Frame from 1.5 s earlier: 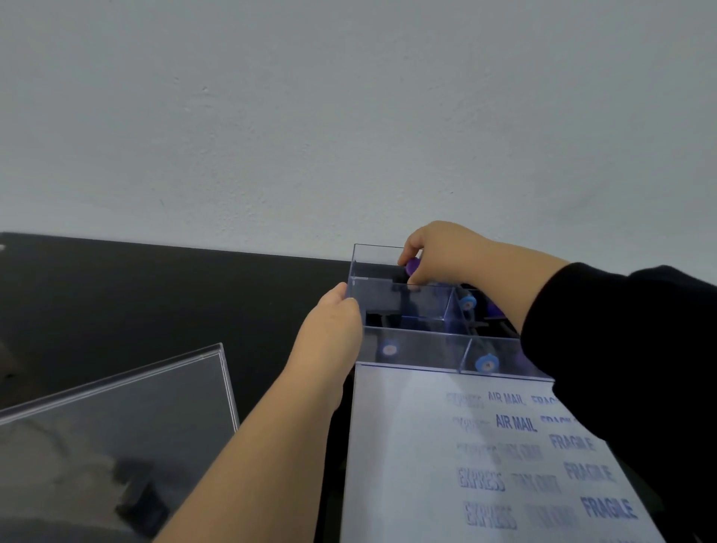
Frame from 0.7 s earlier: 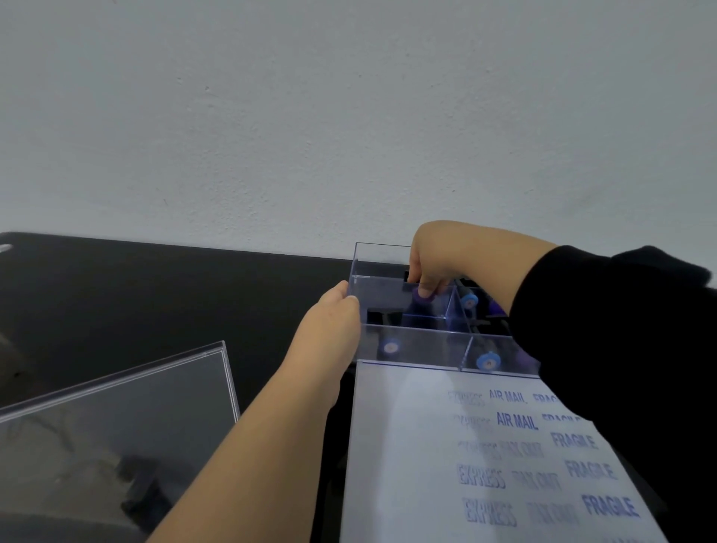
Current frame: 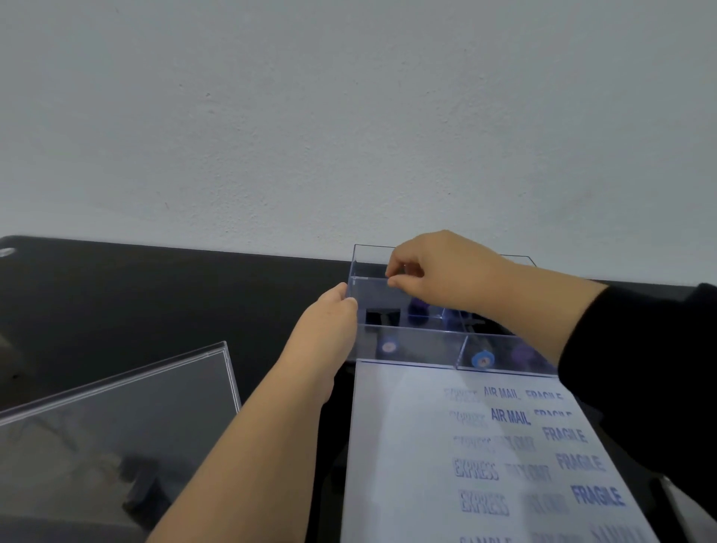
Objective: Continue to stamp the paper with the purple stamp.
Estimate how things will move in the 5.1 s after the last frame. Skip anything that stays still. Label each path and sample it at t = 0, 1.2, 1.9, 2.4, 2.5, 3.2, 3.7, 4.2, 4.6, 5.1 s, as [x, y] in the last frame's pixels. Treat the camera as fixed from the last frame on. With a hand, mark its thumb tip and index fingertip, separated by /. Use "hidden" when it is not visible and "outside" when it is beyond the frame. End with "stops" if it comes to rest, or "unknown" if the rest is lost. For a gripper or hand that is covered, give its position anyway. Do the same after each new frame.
blue-topped black rubber stamp: [387, 334] [395, 306] [551, 436] outside outside outside outside outside outside outside
left hand: [350, 304]/[381, 294] [352, 303]/[365, 290] [353, 468]/[339, 402] outside outside/[377, 528] outside/[374, 502] outside/[377, 508] outside/[377, 520] stops
right hand: [387, 278]/[386, 278] [371, 297]/[377, 306] [541, 410]/[509, 422] outside outside outside outside outside outside outside

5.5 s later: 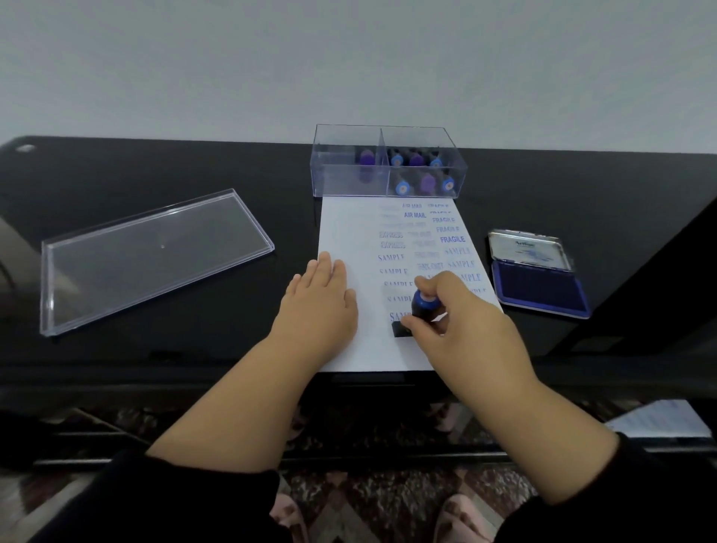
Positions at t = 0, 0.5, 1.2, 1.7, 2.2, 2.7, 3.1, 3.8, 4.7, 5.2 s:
blue-topped black rubber stamp: [421, 312] [415, 316] [424, 311] [492, 277] [495, 278] [488, 281] [499, 271] [552, 265] [549, 270] [555, 264]
right hand: [402, 316]/[415, 299] [401, 318]/[403, 295] [407, 312]/[415, 295] [474, 262]/[506, 250] [480, 259]/[508, 244] [475, 264]/[495, 244] [485, 259]/[507, 242] [550, 263]/[554, 239] [549, 271]/[552, 248] [551, 263]/[558, 234]

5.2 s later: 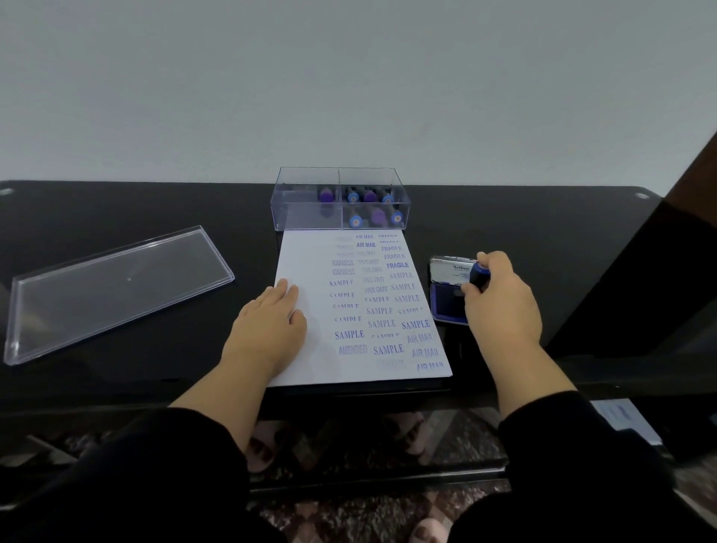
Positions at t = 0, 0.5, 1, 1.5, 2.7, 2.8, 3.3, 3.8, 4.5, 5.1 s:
blue-topped black rubber stamp: [476, 283] [415, 296] [367, 337] [359, 346] [410, 300] [417, 297] [430, 297] [430, 298] [443, 289] [484, 279]
right hand: [472, 283]/[477, 258] [406, 298]/[409, 267] [353, 341]/[357, 318] [346, 350]/[348, 330] [393, 295]/[410, 270] [404, 288]/[420, 267] [422, 284]/[439, 267] [421, 284]/[440, 266] [436, 277]/[451, 261] [475, 276]/[485, 257]

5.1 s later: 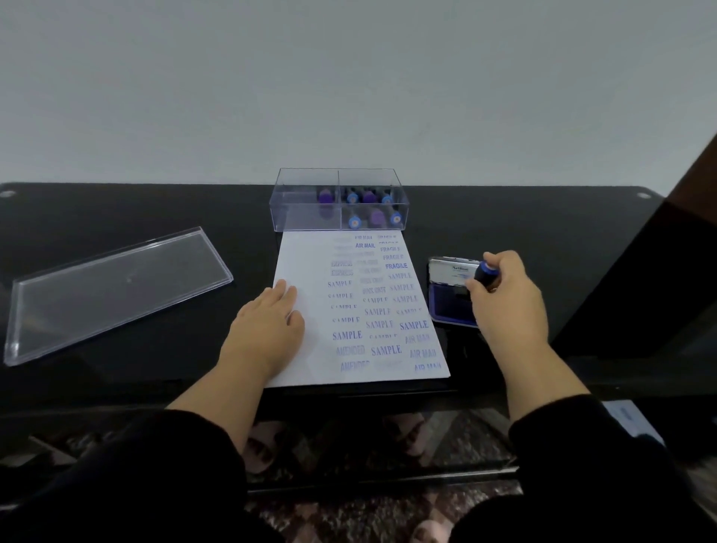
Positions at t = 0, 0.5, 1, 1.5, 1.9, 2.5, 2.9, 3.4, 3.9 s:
blue-topped black rubber stamp: [482, 280] [474, 288] [472, 287] [474, 285] [452, 258] [328, 211] [320, 216] [314, 226] [314, 225]
left hand: [291, 304]/[291, 278] [291, 305]/[289, 279] [290, 301]/[291, 276] [284, 299]/[279, 272] [283, 296]/[280, 271] [282, 294]/[276, 265] stops
right hand: [474, 277]/[483, 258] [470, 287]/[474, 271] [471, 287]/[475, 270] [470, 286]/[476, 268] [442, 259]/[451, 235] [318, 208]/[326, 189] [314, 216]/[318, 200] [309, 225]/[311, 208] [310, 223]/[312, 205]

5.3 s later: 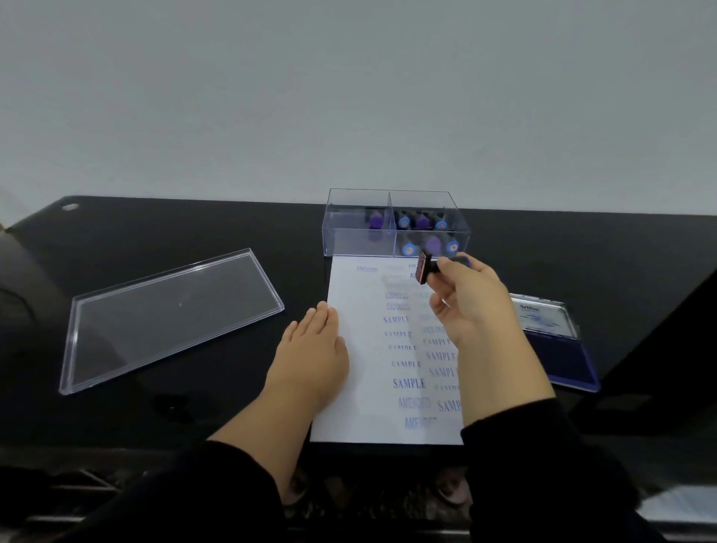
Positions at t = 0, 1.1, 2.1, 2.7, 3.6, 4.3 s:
blue-topped black rubber stamp: [441, 265] [461, 284] [561, 326] [552, 333] [553, 332] [424, 253]
right hand: [439, 263]/[449, 253] [455, 279]/[472, 260] [557, 326]/[559, 300] [552, 336]/[555, 315] [553, 334]/[559, 312] [418, 253]/[423, 226]

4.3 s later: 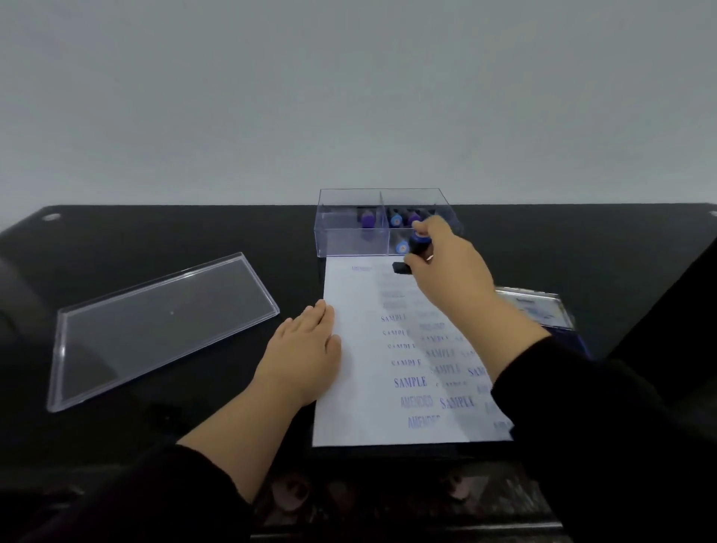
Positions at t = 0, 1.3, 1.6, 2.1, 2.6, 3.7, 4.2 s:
blue-topped black rubber stamp: [416, 251] [361, 260] [362, 261] [392, 242] [395, 244] [409, 242] [444, 268]
right hand: [411, 251]/[414, 225] [359, 258]/[358, 237] [359, 259]/[359, 238] [386, 240]/[394, 218] [390, 241]/[397, 218] [403, 242]/[407, 220] [436, 265]/[447, 237]

